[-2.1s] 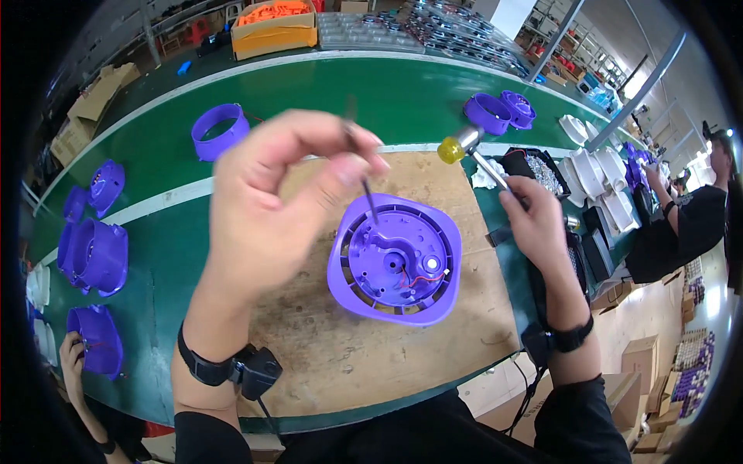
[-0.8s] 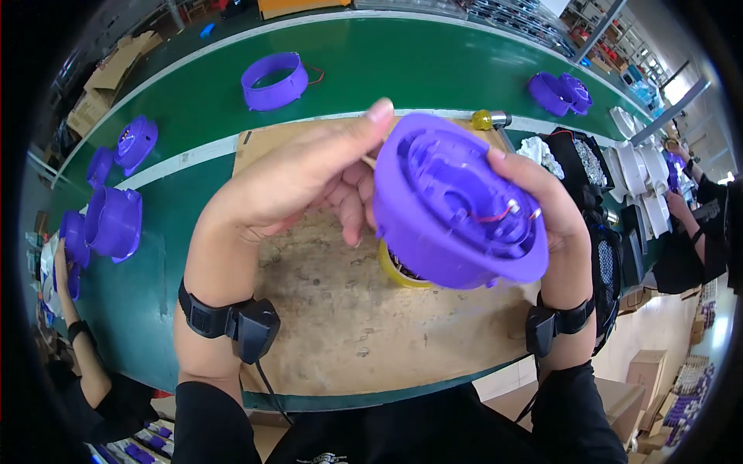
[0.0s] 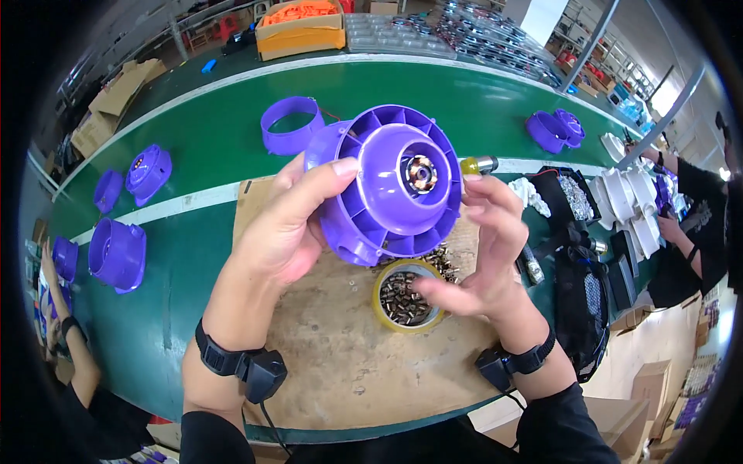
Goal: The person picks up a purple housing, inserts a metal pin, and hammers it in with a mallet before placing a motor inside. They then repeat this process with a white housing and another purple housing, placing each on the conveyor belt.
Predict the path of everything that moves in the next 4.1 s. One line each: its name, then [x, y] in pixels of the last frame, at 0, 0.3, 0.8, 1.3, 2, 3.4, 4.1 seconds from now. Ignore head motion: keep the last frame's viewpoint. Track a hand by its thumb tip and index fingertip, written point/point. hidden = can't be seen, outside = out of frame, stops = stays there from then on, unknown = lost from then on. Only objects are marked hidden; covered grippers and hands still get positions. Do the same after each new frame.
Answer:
purple plastic housing: [384, 183] [399, 190] [409, 188] [403, 191] [384, 178] [487, 126] [487, 126]
purple plastic housing: [149, 173] [149, 173] [149, 173] [149, 173] [149, 173] [149, 173] [205, 147]
small copper-wound motor: [419, 174] [435, 207] [441, 210] [459, 196] [437, 165] [514, 118] [514, 118]
small copper-wound motor: hidden hidden hidden hidden [156, 149] [156, 149] [197, 136]
left hand: [351, 158]/[364, 137] [399, 205]/[384, 142] [400, 217]/[382, 150] [350, 171]/[370, 160] [337, 163]/[358, 153] [273, 151]/[270, 141] [225, 171]/[206, 159]
right hand: [427, 252]/[469, 204] [436, 229]/[461, 194] [436, 227]/[453, 202] [416, 247]/[477, 155] [392, 231]/[447, 136] [502, 137]/[512, 134] [494, 166]/[493, 162]

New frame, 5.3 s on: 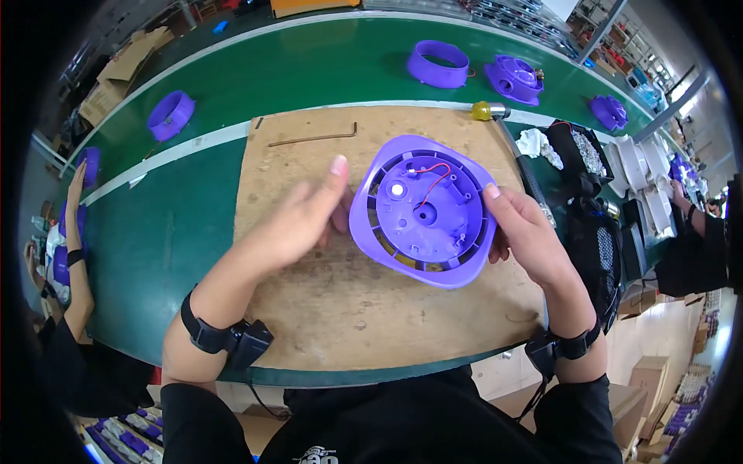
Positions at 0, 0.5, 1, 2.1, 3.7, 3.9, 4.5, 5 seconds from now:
mallet with yellow and black head: [507, 138] [507, 138] [508, 141] [580, 127] [590, 215] [610, 190] [647, 218] [563, 217]
L-shaped metal hex key: [315, 138] [312, 141] [438, 70] [465, 148] [444, 160] [449, 170] [460, 178] [452, 163]
left hand: [347, 160]/[349, 209] [342, 138]/[342, 128] [424, 76]/[430, 66] [460, 169]/[458, 150] [435, 179]/[435, 162] [440, 181]/[440, 171] [447, 204]/[445, 195] [450, 204]/[447, 195]
right hand: [490, 184]/[481, 223] [540, 185]/[548, 184] [526, 183]/[538, 182] [611, 212]/[590, 234] [601, 324]/[582, 318] [605, 314]/[583, 306] [600, 343]/[592, 334] [609, 312]/[610, 305]

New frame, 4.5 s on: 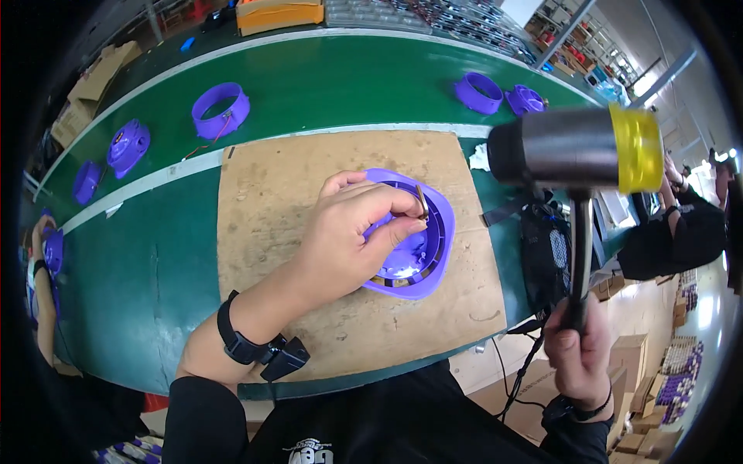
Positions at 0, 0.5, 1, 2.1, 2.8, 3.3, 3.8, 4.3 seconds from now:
purple plastic housing: [404, 238] [404, 238] [404, 238] [393, 235] [408, 209] [394, 180] [386, 169] [371, 180]
mallet with yellow and black head: [582, 232] [512, 234] [524, 240] [493, 173] stops
L-shaped metal hex key: [423, 215] [418, 206] [415, 206] [241, 197] stops
small copper-wound motor: hidden hidden hidden hidden [385, 188] [417, 204] [404, 209] [395, 209]
left hand: [412, 229]/[411, 221] [415, 228]/[412, 220] [412, 226]/[406, 220] [326, 208]/[320, 228] [296, 167]/[333, 174] [366, 178]/[333, 144] [366, 188]/[332, 152] [358, 186]/[328, 154]
right hand: [554, 332]/[548, 325] [561, 306]/[563, 300] [542, 330]/[543, 324] [445, 231]/[447, 253] [478, 228]/[484, 229] [439, 236]/[451, 189] [414, 233]/[418, 196] [401, 229]/[407, 197]

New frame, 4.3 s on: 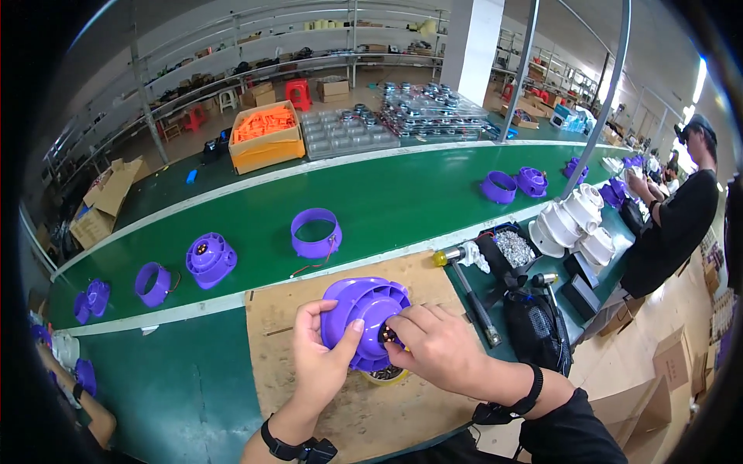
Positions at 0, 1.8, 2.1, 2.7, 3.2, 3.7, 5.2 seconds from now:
purple plastic housing: [365, 322] [340, 335] [325, 315] [336, 318] [365, 268] [455, 199] [465, 224]
purple plastic housing: [210, 260] [210, 260] [210, 260] [210, 260] [210, 260] [210, 260] [376, 357]
small copper-wound motor: [388, 334] [354, 343] [351, 318] [345, 311] [378, 248] hidden [466, 211]
left hand: [359, 322]/[334, 302] [357, 321]/[344, 304] [337, 308]/[318, 293] [322, 301]/[313, 292] [318, 304]/[311, 288] [289, 299]/[277, 285] [324, 327]/[321, 323]
right hand: [395, 346]/[394, 325] [403, 343]/[392, 331] [389, 322]/[387, 304] [376, 344]/[362, 280] [374, 297]/[382, 219] [444, 204]/[476, 181] [425, 330]/[428, 356]

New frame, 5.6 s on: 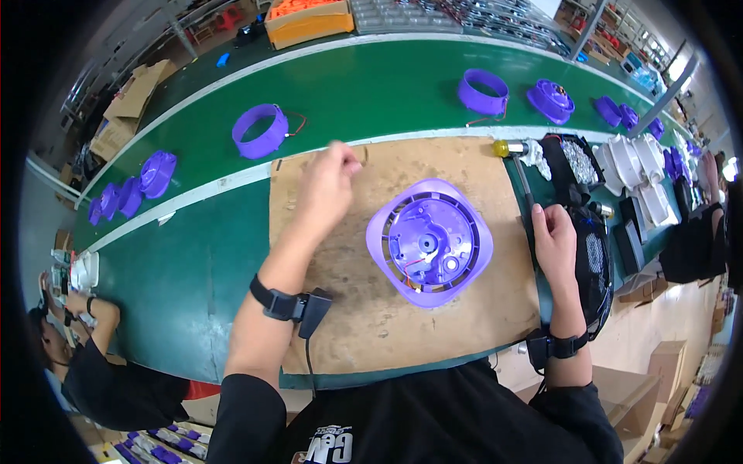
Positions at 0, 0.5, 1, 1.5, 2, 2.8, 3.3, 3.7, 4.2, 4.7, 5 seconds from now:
mallet with yellow and black head: [524, 181] [525, 181] [524, 180] [529, 176] [517, 263] [490, 269] [523, 285] [561, 298] [536, 299] [565, 261] [551, 243]
L-shaped metal hex key: [351, 164] [453, 188] [450, 210] [450, 212] [443, 219] [438, 230] [435, 238] [433, 237] [427, 236] [412, 232] [406, 224]
left hand: [355, 170]/[353, 162] [428, 196]/[438, 179] [440, 216]/[443, 209] [439, 229]/[440, 223] [442, 236]/[439, 228] [447, 248]/[442, 240] [443, 250]/[438, 240] [446, 247]/[439, 240] [448, 245]/[442, 237] [445, 240]/[437, 234] [444, 233]/[436, 226]
right hand: [536, 207]/[542, 224] [531, 212]/[539, 219] [531, 215]/[539, 218] [537, 207]/[542, 211] [540, 313]/[530, 324] [539, 339]/[521, 353] [544, 363]/[528, 363] [556, 370]/[536, 367] [543, 352]/[528, 362] [575, 342]/[549, 354] [574, 333]/[546, 347]

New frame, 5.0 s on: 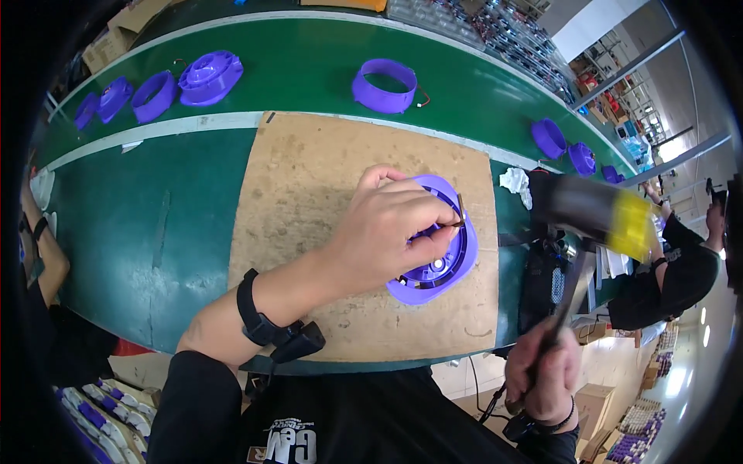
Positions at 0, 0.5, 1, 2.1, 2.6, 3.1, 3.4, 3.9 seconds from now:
mallet with yellow and black head: [578, 273] [526, 260] [630, 272] [629, 295] [563, 276] [606, 262] [571, 264] [537, 280]
L-shaped metal hex key: [456, 223] [459, 220] [462, 219] [466, 216] [466, 216] [455, 211] [454, 202] [462, 212]
left hand: [448, 236]/[442, 227] [451, 232]/[443, 225] [450, 231]/[445, 225] [449, 230]/[448, 221] [448, 230]/[448, 219] [444, 228]/[439, 217] [443, 222]/[440, 210] [452, 227]/[456, 217]
right hand: [557, 350]/[523, 360] [550, 329]/[518, 353] [590, 349]/[548, 352] [575, 350]/[533, 361] [570, 345]/[530, 365] [591, 336]/[551, 348] [551, 302]/[531, 310] [527, 306]/[511, 316]

